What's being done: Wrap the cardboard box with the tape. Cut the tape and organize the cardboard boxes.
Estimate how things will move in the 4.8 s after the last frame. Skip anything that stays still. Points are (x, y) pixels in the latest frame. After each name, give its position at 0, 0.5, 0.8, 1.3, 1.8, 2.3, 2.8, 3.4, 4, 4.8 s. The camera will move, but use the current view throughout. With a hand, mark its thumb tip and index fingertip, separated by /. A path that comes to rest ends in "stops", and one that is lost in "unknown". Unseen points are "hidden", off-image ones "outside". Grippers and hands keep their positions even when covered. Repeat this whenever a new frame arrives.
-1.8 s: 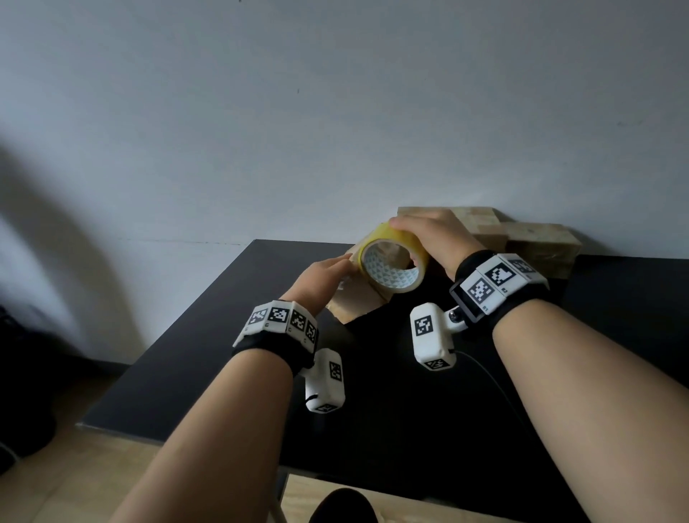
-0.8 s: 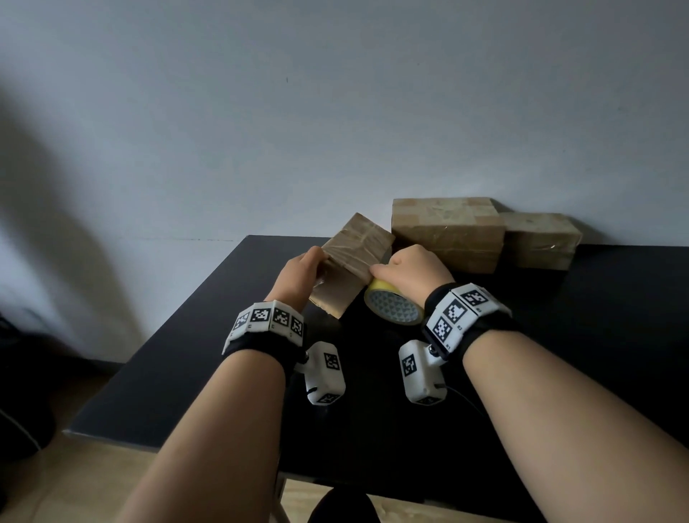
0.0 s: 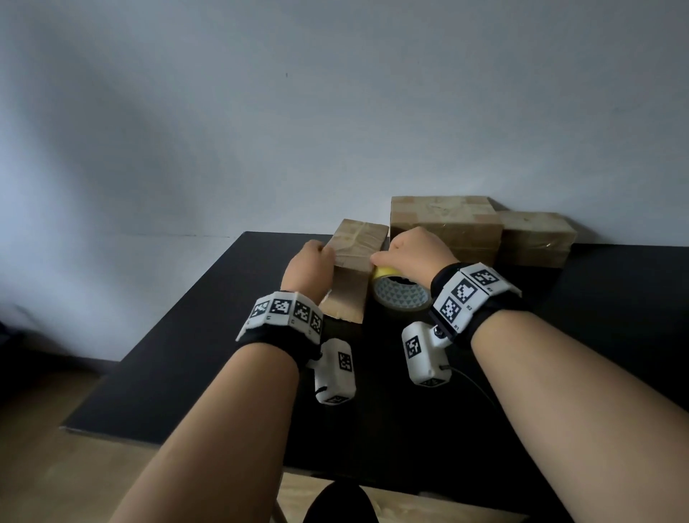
yellow and black utility knife: hidden hidden hidden hidden hidden (503, 326) (477, 281) (411, 308) (413, 308) (445, 303)
left hand: (323, 251)/(323, 253) (349, 255)/(350, 238) (353, 253)/(352, 236) (356, 252)/(351, 238) (363, 257)/(343, 244) (361, 258)/(342, 242) (351, 261)/(350, 250) (355, 252)/(340, 237) (355, 253)/(341, 236) (359, 256)/(346, 254)
right hand: (376, 258)/(405, 261) (380, 236)/(395, 262) (385, 241)/(402, 260) (381, 258)/(394, 276) (443, 257)/(440, 264) (492, 332)/(508, 323) (476, 275)/(475, 288) (399, 291)/(388, 284) (397, 292)/(391, 286) (446, 308)/(454, 293)

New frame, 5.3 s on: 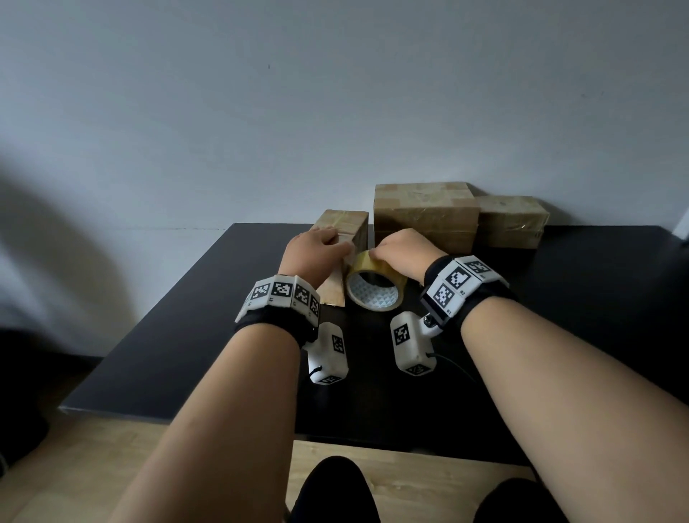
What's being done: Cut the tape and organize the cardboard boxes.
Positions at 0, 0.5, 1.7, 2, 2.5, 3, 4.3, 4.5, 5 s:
small cardboard box: (340, 253) (341, 255) (331, 257) (338, 259) (359, 271) (342, 262) (312, 245) (322, 231) (327, 214)
yellow tape roll: (376, 281) (407, 258) (450, 271) stops
left hand: (349, 247)/(340, 257) (347, 245)/(345, 244) (315, 240)/(321, 249) (312, 227)/(325, 236) (334, 258)/(333, 284) (350, 258)/(338, 265) (281, 247)/(282, 263) (289, 240)/(295, 248) (296, 225)/(302, 224)
right hand: (372, 252)/(378, 263) (415, 247)/(412, 256) (344, 249)/(354, 245) (361, 248)/(369, 258) (377, 256)/(386, 275) (363, 245)/(370, 245) (341, 242)/(347, 234) (353, 229)/(352, 229) (349, 231)/(351, 212)

